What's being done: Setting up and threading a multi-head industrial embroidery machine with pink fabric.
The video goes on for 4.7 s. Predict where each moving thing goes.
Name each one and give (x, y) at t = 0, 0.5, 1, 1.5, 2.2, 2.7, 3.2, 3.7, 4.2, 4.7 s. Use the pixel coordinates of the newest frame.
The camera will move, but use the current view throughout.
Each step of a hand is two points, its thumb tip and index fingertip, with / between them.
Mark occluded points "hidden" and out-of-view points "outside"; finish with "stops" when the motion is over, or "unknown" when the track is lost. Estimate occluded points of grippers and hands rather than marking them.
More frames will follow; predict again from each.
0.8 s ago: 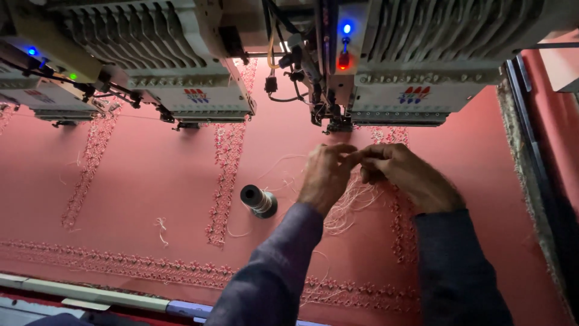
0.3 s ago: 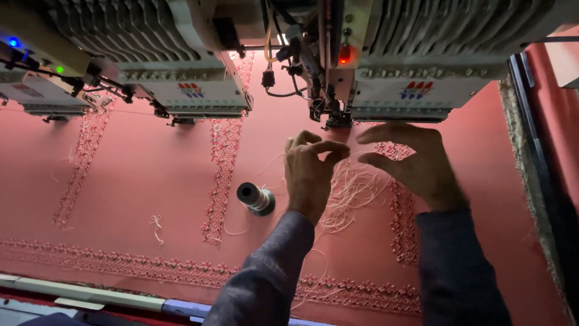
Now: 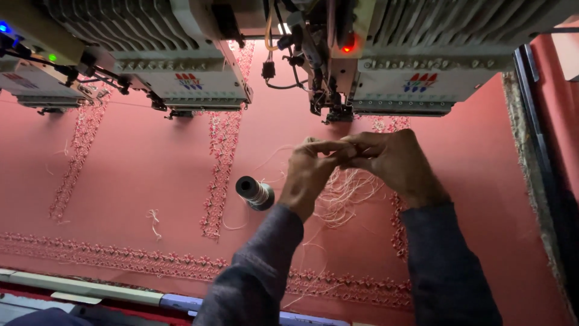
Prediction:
tangle of loose pale thread: (346, 192) (349, 188) (346, 187) (355, 179) (354, 180) (355, 182) (356, 179) (360, 172) stops
left hand: (356, 154)/(352, 149) (345, 142)/(349, 151) (330, 129)/(340, 140) (340, 157)/(338, 157) (344, 155)/(339, 156) (341, 155)/(339, 155) (340, 155)/(338, 155) (343, 121)/(350, 116) (349, 118)/(352, 108) (348, 116)/(352, 109)
right hand: (343, 162)/(340, 140) (353, 142)/(352, 133) (357, 142)/(357, 134) (358, 139)/(359, 132) (362, 124)/(363, 122) (359, 120)/(358, 125) (361, 120)/(358, 126) (360, 119)/(365, 118) (357, 120)/(362, 117) (360, 120)/(360, 115)

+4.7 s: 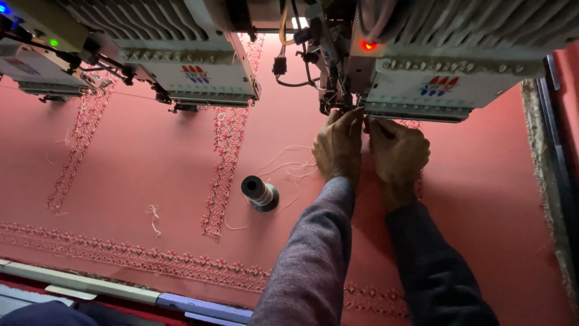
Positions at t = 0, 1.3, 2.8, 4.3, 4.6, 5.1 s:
black spool of pale thread: (260, 193) (260, 193) (260, 193) (286, 182) (380, 196) (398, 203)
tangle of loose pale thread: (366, 177) (367, 177) (330, 199) hidden (299, 205) (315, 206)
left hand: (359, 118)/(364, 111) (360, 119)/(360, 113) (378, 229)/(378, 229) (308, 250)/(309, 208) (280, 231)/(246, 192) (287, 225)/(283, 188)
right hand: (371, 122)/(371, 116) (370, 121)/(369, 118) (386, 131)/(373, 134) (284, 181)/(297, 156) (375, 183)/(395, 166) (394, 194)/(392, 185)

